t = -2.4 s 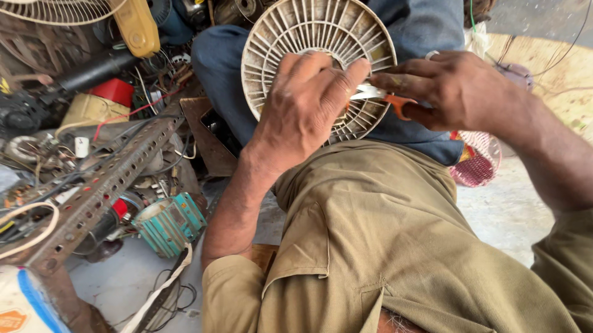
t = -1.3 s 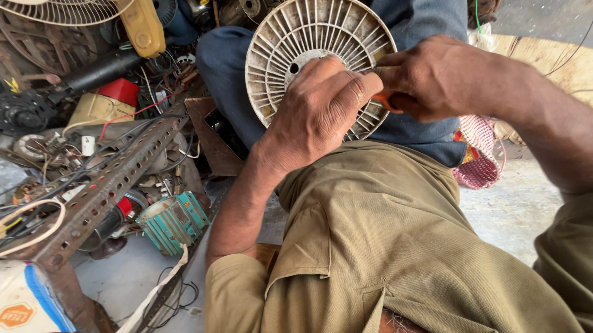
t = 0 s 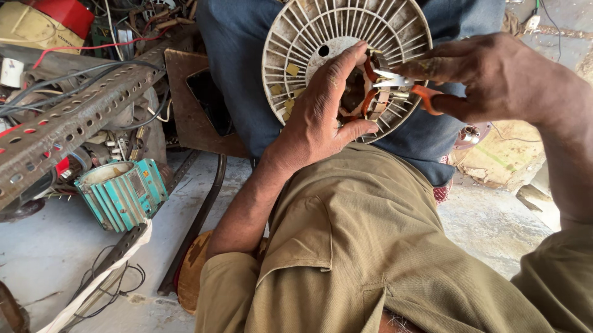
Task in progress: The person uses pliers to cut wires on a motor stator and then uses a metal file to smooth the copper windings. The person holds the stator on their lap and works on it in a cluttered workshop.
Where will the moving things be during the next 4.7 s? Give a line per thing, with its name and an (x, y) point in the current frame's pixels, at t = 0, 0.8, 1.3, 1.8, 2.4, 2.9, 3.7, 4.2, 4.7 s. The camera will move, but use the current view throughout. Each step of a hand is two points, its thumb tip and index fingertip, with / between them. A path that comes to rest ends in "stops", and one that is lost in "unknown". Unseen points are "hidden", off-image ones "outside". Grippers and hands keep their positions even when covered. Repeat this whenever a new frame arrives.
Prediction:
orange-handled scissors: (412, 87) (412, 86) (413, 84) (412, 82) (412, 80) (410, 83) (460, 37) (441, 43) (404, 81)
motor stator with copper windings: (363, 91) (369, 85) (368, 83) (367, 83) (369, 83) (367, 85) (369, 93) (370, 99) (373, 115)
left hand: (379, 132)/(359, 52) (382, 129)/(386, 82) (381, 128)/(383, 81) (379, 128)/(382, 82) (381, 128)/(382, 80) (379, 127)/(380, 82) (385, 142)/(371, 73) (386, 146)/(388, 83) (381, 156)/(405, 86)
right hand: (429, 109)/(404, 77) (433, 104)/(404, 71) (434, 104)/(403, 69) (435, 105)/(401, 68) (432, 108)/(401, 69) (433, 108)/(400, 69) (447, 68)/(452, 25) (440, 74)/(459, 37) (410, 82)/(409, 61)

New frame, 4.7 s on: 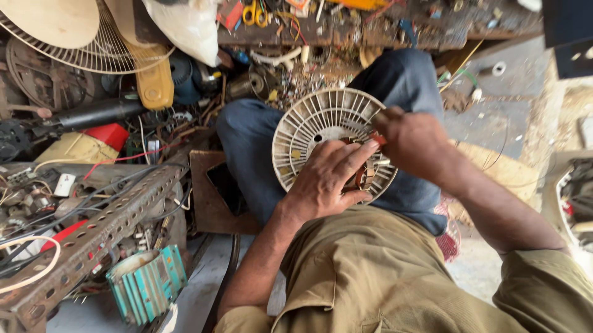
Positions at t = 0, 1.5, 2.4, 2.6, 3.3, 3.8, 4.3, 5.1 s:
motor stator with copper windings: (358, 166) (354, 163) (354, 163) (354, 163) (339, 165) (339, 157) (337, 161) (333, 167)
yellow hacksaw blade: (357, 3) outside (274, 71) (227, 195) (202, 182) (259, 249) (282, 222) (252, 91)
left hand: (367, 199)/(369, 143) (309, 135)/(292, 111) (335, 165)/(320, 130) (334, 179)/(337, 163) (290, 176)/(282, 164) (324, 180)/(324, 171) (334, 164)/(336, 150) (326, 137)/(323, 133)
right hand: (381, 138)/(376, 122) (451, 4)/outside (415, 131)/(404, 128) (363, 183)/(360, 166) (343, 201)/(337, 130) (348, 163)/(333, 118) (350, 154)/(337, 116) (346, 153)/(330, 125)

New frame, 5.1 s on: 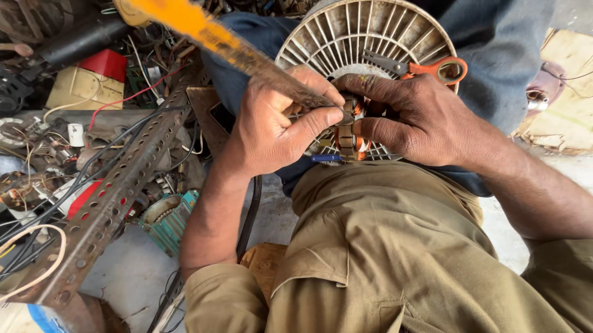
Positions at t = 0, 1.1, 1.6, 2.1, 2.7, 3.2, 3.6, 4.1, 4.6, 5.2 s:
motor stator with copper windings: (349, 128) (364, 121) (364, 126) (360, 123) (357, 120) (357, 123) (355, 123) (353, 122) (361, 119) (364, 110)
yellow hacksaw blade: (227, 44) (270, 57) (205, 91) (196, 125) (229, 196) (235, 256) (285, 264) (255, 242) (281, 56) (295, 55)
left hand: (336, 112)/(332, 104) (343, 127)/(340, 122) (299, 138)/(319, 132) (351, 144)/(340, 132) (363, 145)/(351, 139) (343, 166)/(340, 161) (354, 169)/(355, 160) (350, 149)/(353, 144) (341, 129)/(340, 120) (341, 145)/(337, 144)
right hand: (364, 128)/(343, 82) (373, 133)/(354, 83) (378, 150)/(353, 90) (368, 136)/(352, 81) (370, 130)/(354, 78) (367, 138)/(353, 80) (367, 135)/(352, 81) (369, 135)/(349, 85) (370, 133)/(353, 84) (370, 151)/(358, 84)

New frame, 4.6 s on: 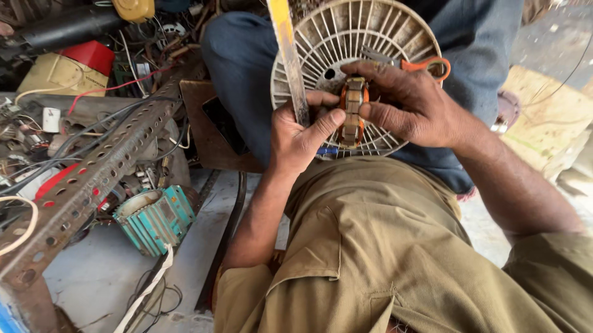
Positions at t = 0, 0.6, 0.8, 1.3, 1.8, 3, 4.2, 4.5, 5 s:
motor stator with copper windings: (353, 110) (352, 103) (347, 109) (353, 97) (353, 88) (347, 102) (353, 105) (347, 101) (352, 100)
yellow hacksaw blade: (284, 35) (297, 36) (270, 31) (214, 208) (278, 207) (249, 20) (281, 35) (176, 60) (184, 118)
left hand: (337, 111)/(336, 104) (336, 126)/(332, 126) (316, 114)/(326, 119) (340, 134)/(335, 122) (348, 121)/(351, 105) (354, 104)/(346, 94) (343, 111)/(339, 107) (264, 98)/(288, 100) (350, 117)/(340, 106)
right hand: (365, 111)/(351, 65) (366, 126)/(358, 60) (363, 114)/(353, 60) (368, 106)/(359, 56) (365, 103)/(357, 49) (356, 107)/(346, 58) (364, 121)/(351, 61) (362, 123)/(349, 62) (361, 112)/(348, 63)

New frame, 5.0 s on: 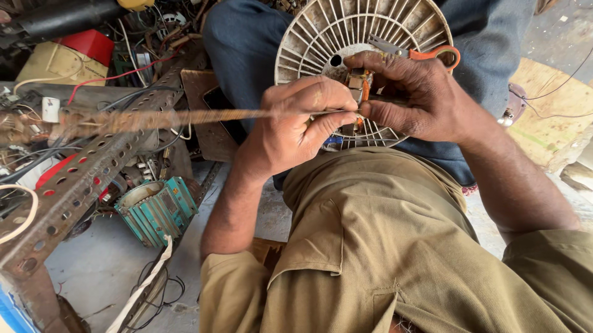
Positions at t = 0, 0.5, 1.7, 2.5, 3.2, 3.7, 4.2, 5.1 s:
motor stator with copper windings: (358, 99) (355, 101) (421, 155) (396, 119) (394, 121) (396, 126) (398, 126) (389, 124)
yellow hacksaw blade: (185, 117) (254, 200) (195, 45) (311, 18) stops
left hand: (355, 117)/(345, 106) (351, 118)/(344, 110) (297, 112)/(295, 103) (379, 151)/(368, 124) (384, 128)/(374, 122) (388, 134)/(374, 101) (406, 144)/(411, 103) (312, 71)/(306, 53)
right hand: (367, 112)/(354, 61) (362, 112)/(353, 60) (476, 137)/(418, 108) (443, 131)/(407, 88) (437, 127)/(399, 87) (447, 123)/(408, 87) (442, 128)/(403, 89) (431, 132)/(401, 89)

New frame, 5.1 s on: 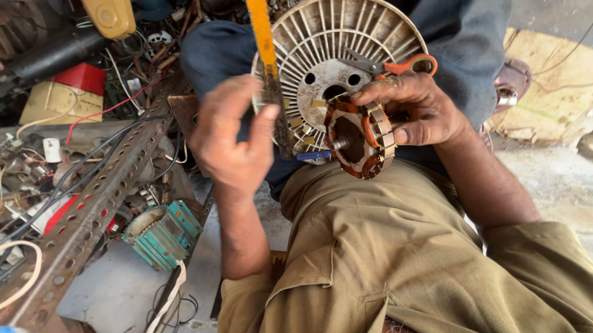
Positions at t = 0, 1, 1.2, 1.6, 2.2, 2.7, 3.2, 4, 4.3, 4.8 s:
motor stator with copper windings: (359, 137) (329, 114) (331, 110) (328, 114) (326, 122) (321, 124) (319, 123) (327, 125) (327, 118) (329, 115)
yellow hacksaw blade: (266, 48) (179, 223) (293, 261) (278, 265) (198, 199) (152, 218) (271, 265) (111, 176) (210, 76) (235, 74)
left hand: (268, 102)/(255, 89) (292, 163)/(277, 163) (339, 172)/(330, 171) (330, 175)/(323, 168) (323, 150)/(312, 142) (295, 147)/(279, 144) (317, 168)/(308, 169) (262, 147)/(253, 150) (299, 126)/(304, 118) (320, 122)/(317, 115)
right hand: (400, 140)/(365, 100) (346, 124)/(324, 78) (344, 126)/(323, 77) (341, 130)/(320, 81) (336, 133)/(316, 86) (328, 130)/(314, 85) (329, 135)/(314, 82) (337, 129)/(319, 85) (339, 122)/(324, 80) (338, 125)/(324, 80)

